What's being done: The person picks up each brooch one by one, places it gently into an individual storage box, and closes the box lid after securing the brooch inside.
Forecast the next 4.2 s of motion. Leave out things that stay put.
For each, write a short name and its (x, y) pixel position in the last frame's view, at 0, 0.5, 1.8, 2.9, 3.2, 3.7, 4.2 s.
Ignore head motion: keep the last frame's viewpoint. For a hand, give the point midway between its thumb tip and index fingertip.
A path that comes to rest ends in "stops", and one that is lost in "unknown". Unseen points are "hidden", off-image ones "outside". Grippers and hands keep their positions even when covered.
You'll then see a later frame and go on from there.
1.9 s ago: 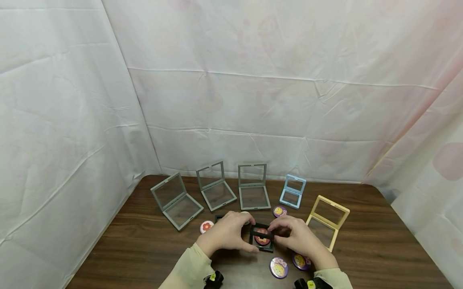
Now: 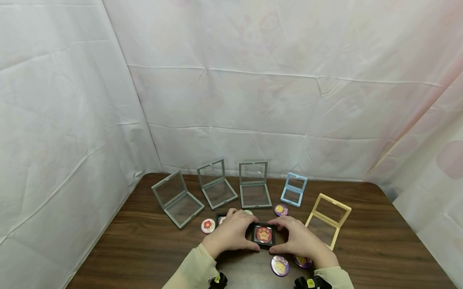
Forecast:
left hand: (259, 238) (259, 239) (260, 238) (260, 237) (260, 237) (260, 236) (250, 228)

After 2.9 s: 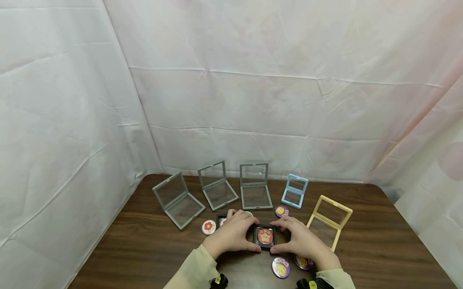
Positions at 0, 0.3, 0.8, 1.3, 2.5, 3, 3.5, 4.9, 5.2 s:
left hand: (261, 239) (261, 239) (261, 238) (251, 230) (171, 213) (155, 202) (159, 196) stops
right hand: (270, 238) (270, 238) (271, 237) (273, 238) (268, 234) (260, 221) (255, 219) (249, 222) (247, 222)

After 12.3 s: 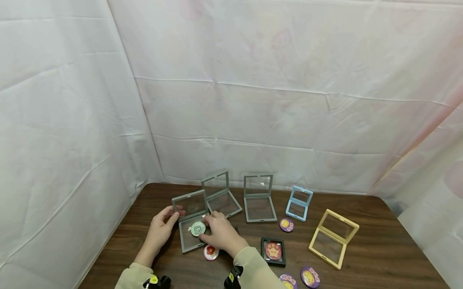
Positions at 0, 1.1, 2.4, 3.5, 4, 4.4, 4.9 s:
gray hinged display box: (193, 219) (194, 221) (196, 228) stops
left hand: (178, 212) (178, 215) (179, 223) (180, 226) (182, 228) (183, 230) (185, 232)
right hand: (198, 232) (209, 205) (205, 217) (207, 228) stops

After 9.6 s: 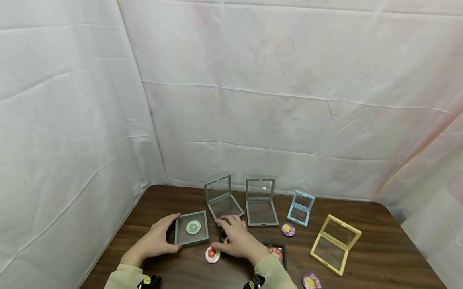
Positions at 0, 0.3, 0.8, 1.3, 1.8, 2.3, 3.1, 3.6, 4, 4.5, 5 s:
white brooch with red flower: (213, 254) (213, 254) (213, 253) (213, 254) (213, 253) (213, 253) (211, 254) (210, 254) (212, 252) (217, 245) (227, 236)
left hand: (179, 231) (174, 229) (173, 229) (171, 228) (172, 229) (171, 228) (171, 228) (171, 228) (171, 228) (178, 213) (197, 194)
right hand: (211, 234) (210, 243) (208, 253) (209, 253) (211, 255) (211, 255) (209, 255) (208, 255) (210, 252) (216, 243) (226, 234)

